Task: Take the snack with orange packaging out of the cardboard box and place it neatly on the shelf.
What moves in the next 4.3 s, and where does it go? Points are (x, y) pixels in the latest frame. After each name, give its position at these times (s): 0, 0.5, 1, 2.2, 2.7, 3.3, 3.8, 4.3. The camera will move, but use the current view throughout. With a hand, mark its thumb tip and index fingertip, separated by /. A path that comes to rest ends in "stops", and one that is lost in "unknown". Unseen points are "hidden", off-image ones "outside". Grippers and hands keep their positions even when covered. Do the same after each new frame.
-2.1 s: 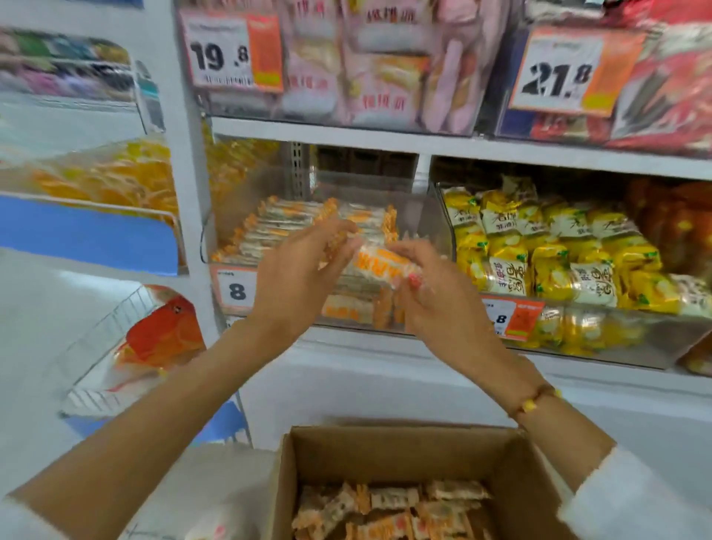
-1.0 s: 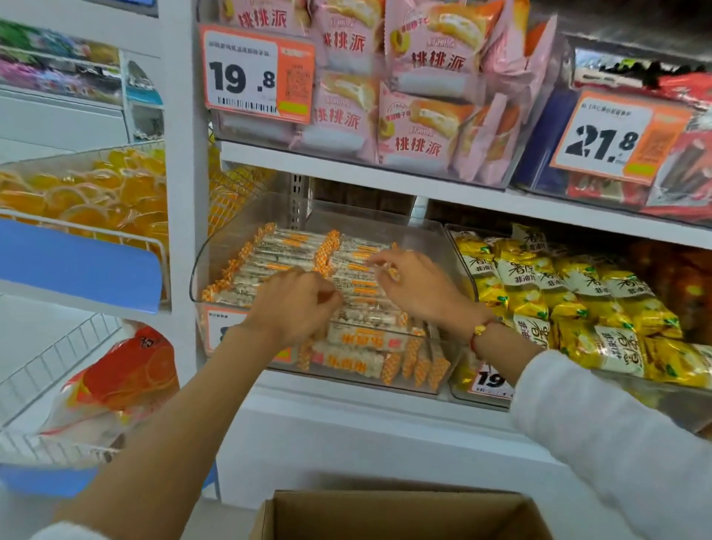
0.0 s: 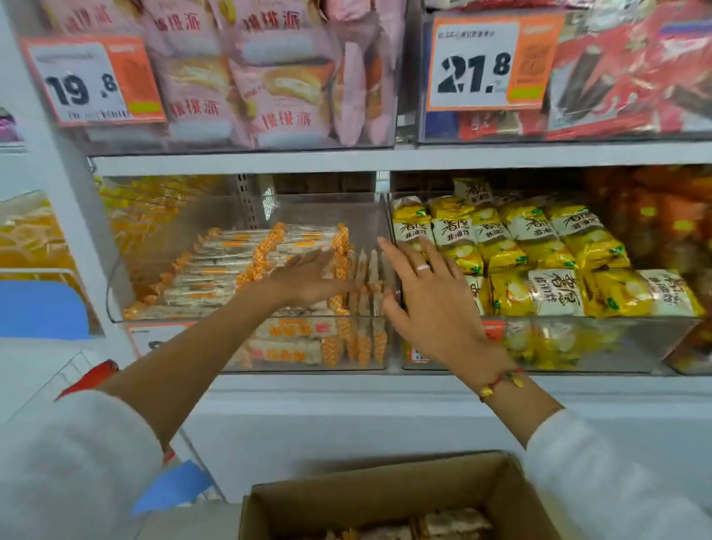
left hand: (361, 282)/(334, 248) (359, 271)/(329, 248) (349, 267)/(329, 231) unknown

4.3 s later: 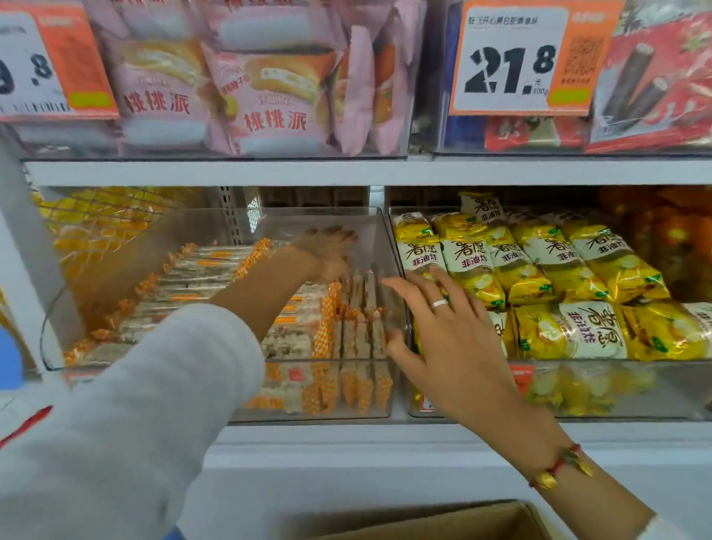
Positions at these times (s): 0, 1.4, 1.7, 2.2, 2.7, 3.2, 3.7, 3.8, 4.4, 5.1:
orange and white snack bar: hidden hidden hidden outside outside outside (338, 527) (323, 466) (348, 269) (359, 303)
orange and white snack bar: hidden hidden hidden hidden hidden outside outside (408, 521) (385, 283) (387, 286)
left hand: (350, 253)/(351, 229) outside outside outside outside outside (343, 530)/(360, 508) (332, 487)/(345, 480) (359, 280)/(314, 256) (364, 306)/(356, 292)
right hand: (396, 328)/(390, 282) outside outside outside outside outside outside (424, 537)/(408, 497) (385, 295)/(394, 257) (382, 299)/(381, 283)

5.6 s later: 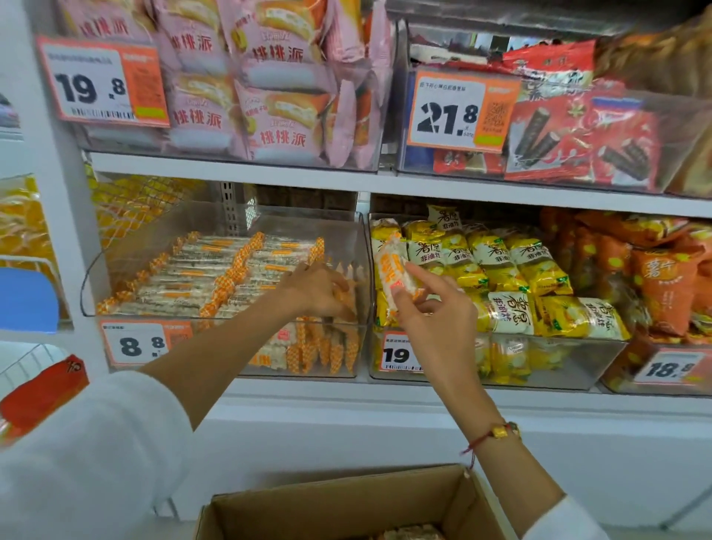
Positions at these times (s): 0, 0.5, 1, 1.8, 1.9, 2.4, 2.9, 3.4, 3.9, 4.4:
orange and white snack bar: (344, 296) (346, 291) (345, 284) (332, 294) (332, 293) (337, 303) (337, 314) hidden hidden hidden
orange and white snack bar: (394, 271) (387, 264) (401, 262) (348, 276) (347, 286) (352, 297) (354, 318) hidden hidden hidden
left hand: (357, 317)/(351, 289) (344, 282)/(347, 273) (358, 261)/(342, 254) (328, 263)/(325, 283) (326, 264)/(328, 280) (354, 292)/(354, 268) (333, 337)/(347, 327) outside outside (354, 539)/outside
right hand: (395, 282)/(402, 254) (390, 287)/(396, 254) (405, 286)/(413, 255) (354, 303)/(357, 306) (353, 312)/(355, 312) (357, 352)/(350, 314) (418, 485)/(413, 459) outside outside (385, 532)/(379, 506)

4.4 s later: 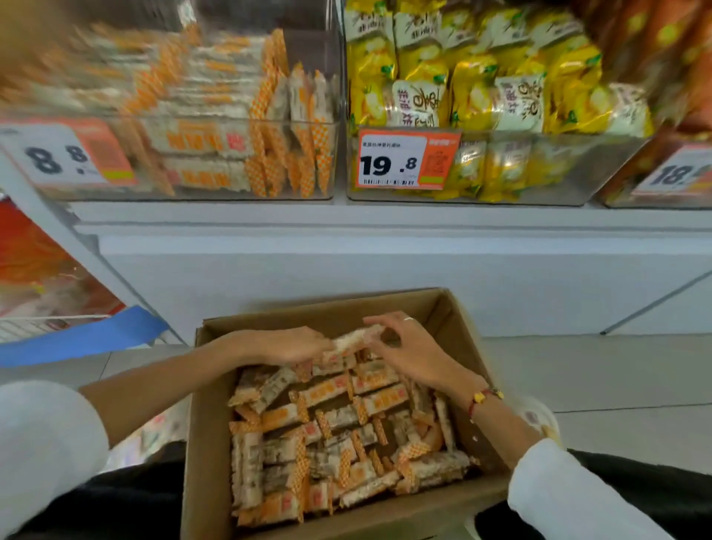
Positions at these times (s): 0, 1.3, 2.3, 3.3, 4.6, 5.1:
orange and white snack bar: (350, 342) (274, 42) (240, 76) (274, 95) hidden (285, 108)
left hand: (339, 345)/(331, 363) (270, 106)/(288, 119) (229, 40)/(223, 50) (276, 72)/(272, 59) unknown
right hand: (366, 337)/(361, 321) (285, 42)/(288, 20) (263, 106)/(275, 126) (284, 134)/(279, 121) (285, 130)/(290, 117) (290, 136)/(305, 130)

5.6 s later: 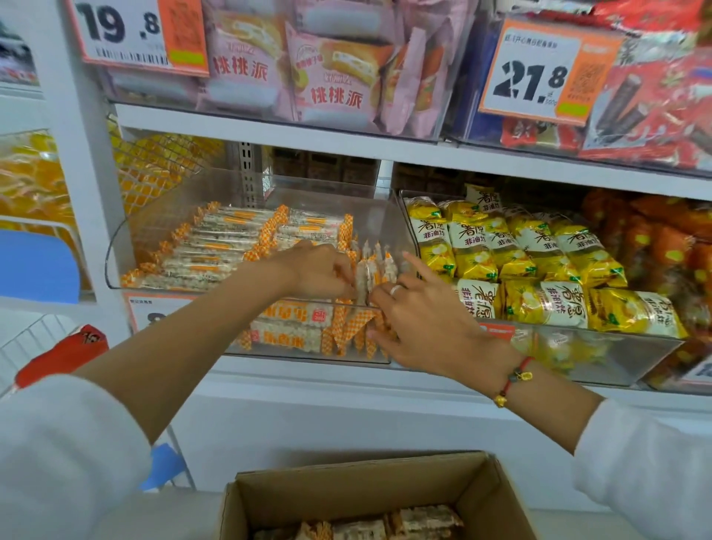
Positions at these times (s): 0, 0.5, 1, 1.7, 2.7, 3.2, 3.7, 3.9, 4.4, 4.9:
bunch of orange and white snack bars: hidden hidden hidden hidden outside (374, 519) (358, 425) (360, 350) (370, 210) (373, 224)
left hand: (361, 293)/(352, 287) (363, 289)/(358, 274) (353, 280)/(357, 268) outside outside/(313, 529) (336, 510)/(341, 523) (389, 401)/(351, 386) (378, 333)/(358, 316) (388, 192)/(365, 208) (375, 212)/(361, 224)
right hand: (371, 325)/(389, 305) (377, 331)/(389, 293) (390, 343)/(385, 303) outside outside (398, 533)/(397, 516) (378, 451)/(375, 399) (385, 385)/(381, 328) (443, 284)/(450, 270) (442, 283)/(447, 269)

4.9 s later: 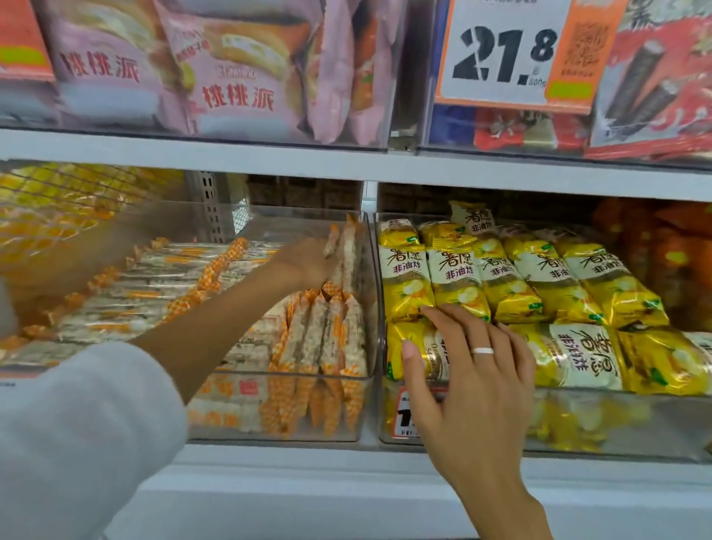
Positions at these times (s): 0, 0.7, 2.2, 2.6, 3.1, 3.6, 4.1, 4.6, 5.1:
bunch of orange and white snack bars: (343, 254) (341, 271) (333, 270) stops
left hand: (342, 239)/(330, 253) (335, 259)/(348, 248) (283, 269)/(284, 261) (263, 525)/(287, 487) outside outside outside outside (340, 515)/(359, 529)
right hand: (414, 335)/(425, 312) (415, 337)/(424, 316) (417, 351)/(424, 318) outside/(380, 529) outside outside outside outside (369, 504)/(365, 476)

